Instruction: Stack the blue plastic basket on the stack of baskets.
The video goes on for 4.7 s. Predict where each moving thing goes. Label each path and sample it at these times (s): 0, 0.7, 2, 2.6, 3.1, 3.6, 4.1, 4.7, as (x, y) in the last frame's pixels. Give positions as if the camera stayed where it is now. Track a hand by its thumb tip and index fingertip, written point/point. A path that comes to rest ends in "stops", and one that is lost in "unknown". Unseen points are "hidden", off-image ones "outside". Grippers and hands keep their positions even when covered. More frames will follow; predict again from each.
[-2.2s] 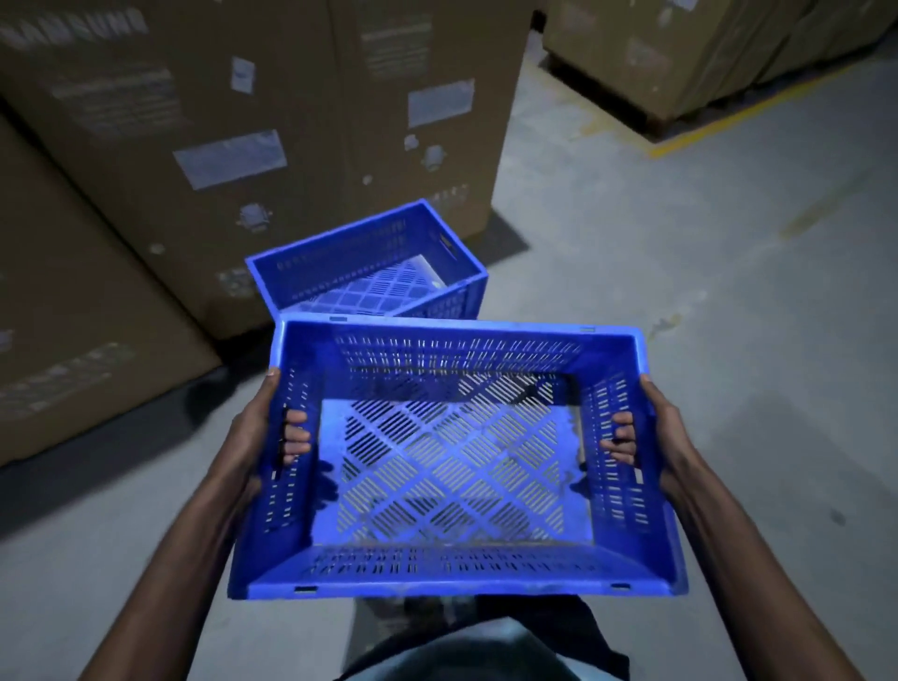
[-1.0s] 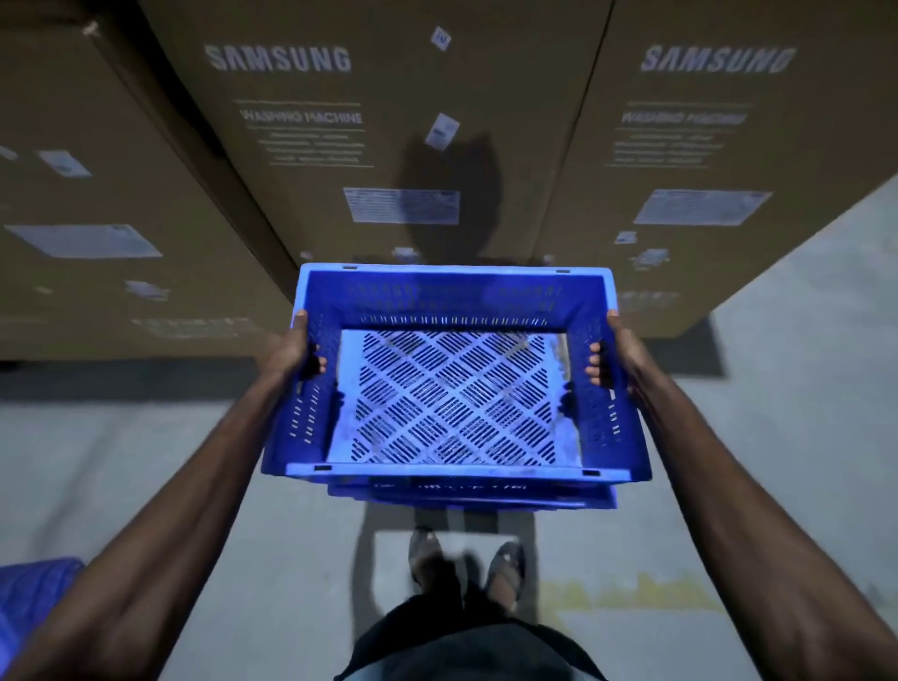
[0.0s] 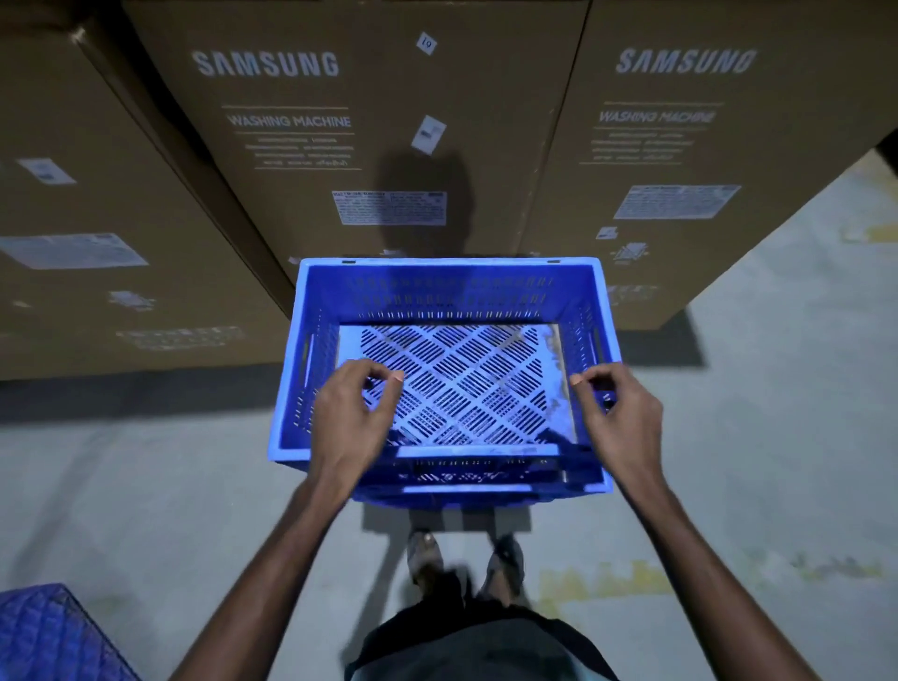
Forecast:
blue plastic basket: (449, 368) (463, 384) (473, 376) (483, 383) (482, 381) (481, 377) (473, 374) (473, 374)
left hand: (398, 374)/(391, 383) (423, 468)/(404, 454) (438, 467)/(420, 478) (443, 475)/(425, 485) (442, 482)/(426, 490) (465, 489)/(432, 478) (415, 645)/(404, 627) outside
right hand: (579, 379)/(586, 383) (528, 476)/(543, 440) (556, 466)/(563, 443) (563, 479)/(577, 457) (564, 481)/(575, 458) (563, 482)/(569, 456) (462, 656)/(461, 618) outside

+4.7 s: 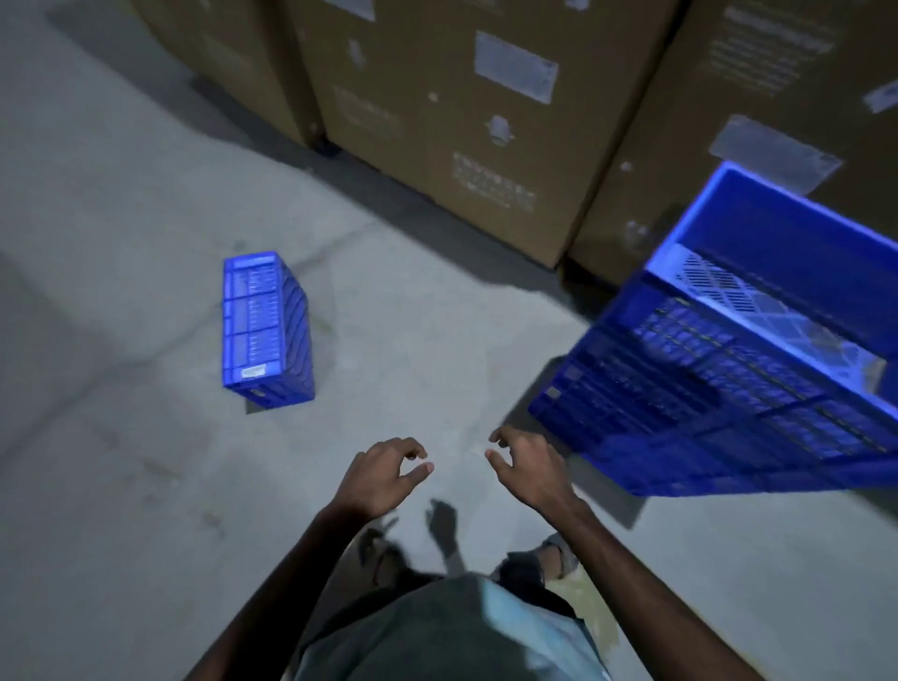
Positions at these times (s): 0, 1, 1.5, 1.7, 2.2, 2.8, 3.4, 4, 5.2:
left hand: (431, 462)/(424, 459) (19, 329)/(40, 345) outside outside (0, 177)/(13, 189) (116, 202)/(113, 203) (207, 269)/(220, 262) (232, 268)/(237, 252) (297, 282)/(304, 276)
right hand: (489, 450)/(493, 440) (71, 331)/(88, 329) outside/(20, 245) (2, 223)/(22, 227) (35, 213)/(46, 219) (123, 239)/(130, 248) (202, 348)/(209, 359) (232, 373)/(240, 389) (269, 354)/(277, 376)

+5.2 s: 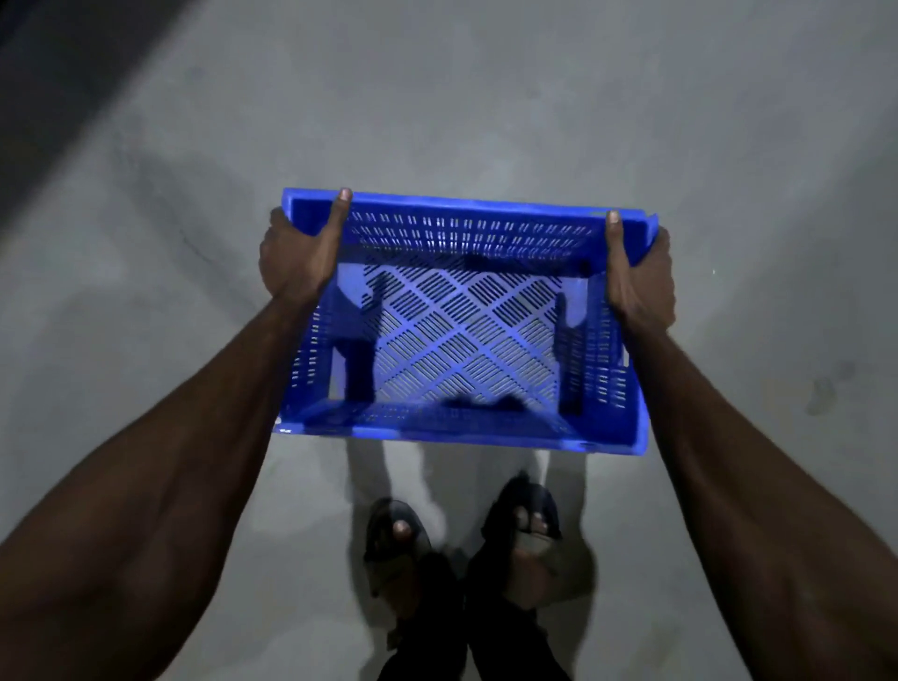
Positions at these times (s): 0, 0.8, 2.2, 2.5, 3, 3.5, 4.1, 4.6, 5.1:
blue plastic basket: (463, 323) (461, 323) (529, 457) hidden hidden hidden hidden hidden hidden
left hand: (341, 191)/(299, 221) (246, 292)/(278, 321) outside/(10, 378) unknown
right hand: (624, 206)/(637, 226) (698, 309)/(662, 330) outside unknown

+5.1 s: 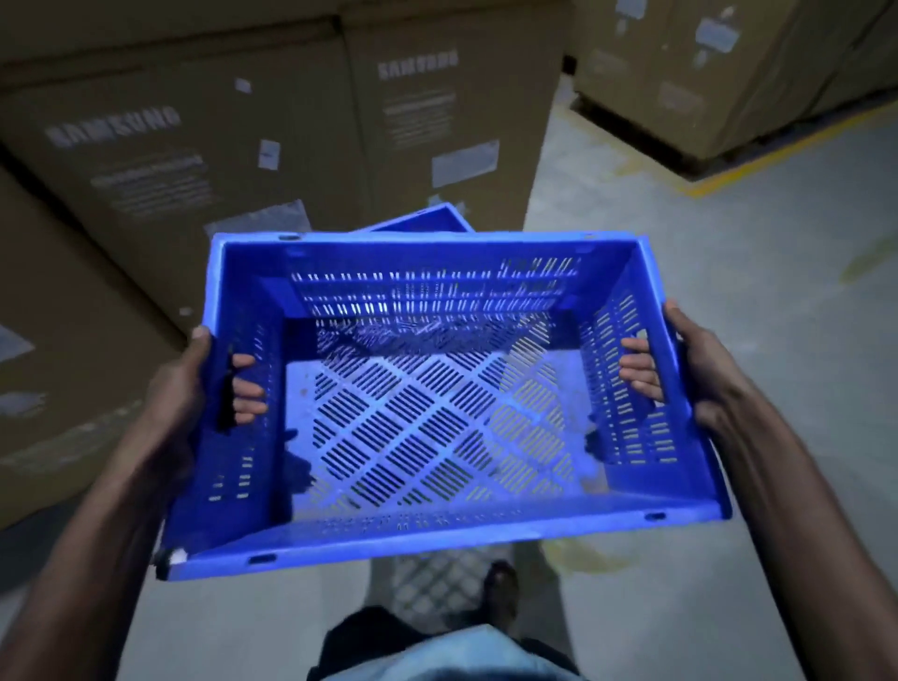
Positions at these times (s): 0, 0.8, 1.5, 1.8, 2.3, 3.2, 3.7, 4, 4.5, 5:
blue plastic basket: (442, 400) (352, 229) (363, 211) (366, 184) (367, 198) (386, 204) (375, 206) (383, 210) (393, 213) (391, 214)
left hand: (200, 329)/(249, 364) (165, 213)/(203, 240) (224, 194)/(150, 193) (371, 209)/(331, 205) (363, 253)/(346, 258) (381, 269)/(369, 276) (366, 268)/(348, 279) (372, 269)/(354, 280) (379, 270)/(359, 258) (387, 263)/(360, 251)
right hand: (668, 302)/(627, 351) (472, 133)/(463, 162) (458, 125)/(477, 127) (398, 193)/(407, 180) (406, 240)/(435, 235) (427, 246)/(461, 237) (410, 253)/(449, 241) (413, 252)/(452, 243) (417, 250)/(453, 244) (415, 248)/(445, 247)

